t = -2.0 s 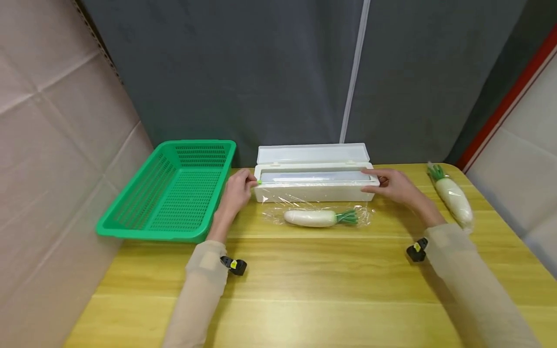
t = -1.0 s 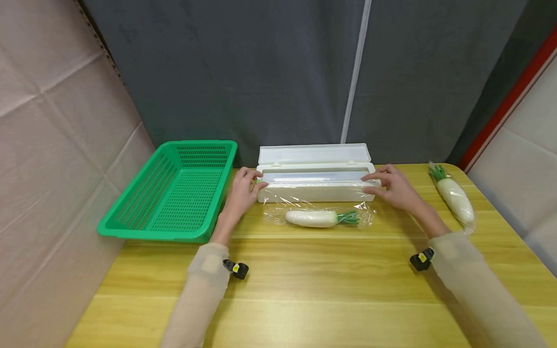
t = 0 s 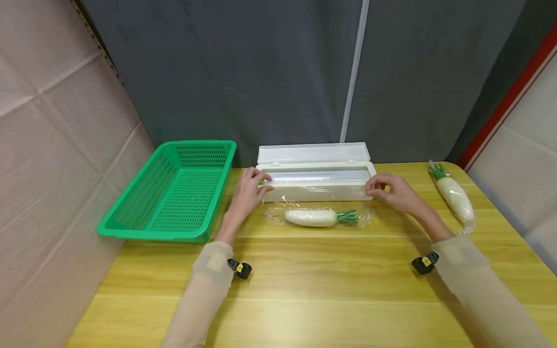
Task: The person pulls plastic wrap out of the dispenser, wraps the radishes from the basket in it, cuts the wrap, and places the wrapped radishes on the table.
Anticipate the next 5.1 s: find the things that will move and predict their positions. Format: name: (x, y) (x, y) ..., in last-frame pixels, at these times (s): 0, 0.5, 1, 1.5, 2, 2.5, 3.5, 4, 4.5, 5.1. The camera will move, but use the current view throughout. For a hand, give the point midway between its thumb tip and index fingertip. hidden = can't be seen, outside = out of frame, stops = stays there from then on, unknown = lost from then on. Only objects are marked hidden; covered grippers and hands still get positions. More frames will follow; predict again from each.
clear plastic wrap sheet: (318, 203) (318, 203) (318, 204) (319, 210) (319, 216) (320, 218) (319, 216) (319, 217) (320, 217) (318, 210)
left hand: (271, 185) (269, 186) (268, 189) (268, 200) (268, 210) (269, 220) (273, 219) (282, 212) (281, 220) (276, 215)
right hand: (369, 193) (369, 193) (369, 193) (370, 202) (372, 216) (371, 229) (367, 227) (358, 217) (355, 220) (358, 204)

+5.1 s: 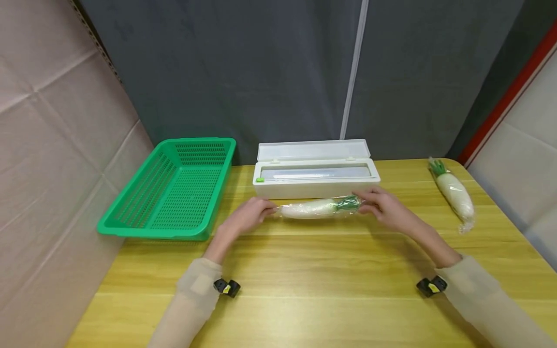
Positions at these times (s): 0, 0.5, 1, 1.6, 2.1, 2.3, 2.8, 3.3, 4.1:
white radish with green top: (319, 208) (321, 198) (320, 197) (324, 197) (325, 196) (327, 195) (324, 198) (324, 201) (330, 181)
clear plastic wrap sheet: (319, 208) (321, 198) (320, 197) (324, 197) (325, 196) (327, 195) (324, 198) (324, 201) (330, 181)
left hand: (276, 213) (279, 211) (276, 201) (275, 201) (278, 209) (280, 212) (300, 214) (311, 218) (322, 205)
right hand: (358, 202) (366, 189) (370, 191) (376, 190) (377, 186) (378, 180) (368, 176) (364, 170) (345, 176)

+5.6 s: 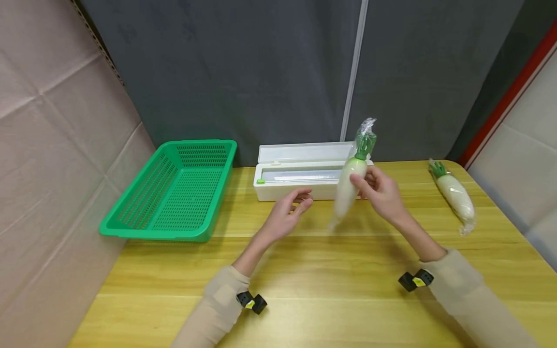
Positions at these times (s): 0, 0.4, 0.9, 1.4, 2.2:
white radish with green top: (352, 180) (362, 182) (377, 183) (392, 185) (408, 194)
clear plastic wrap sheet: (352, 180) (362, 182) (377, 183) (392, 185) (408, 194)
left hand: (313, 196) (300, 194) (286, 193) (275, 194) (264, 193)
right hand: (356, 176) (365, 175) (380, 174) (395, 175) (409, 182)

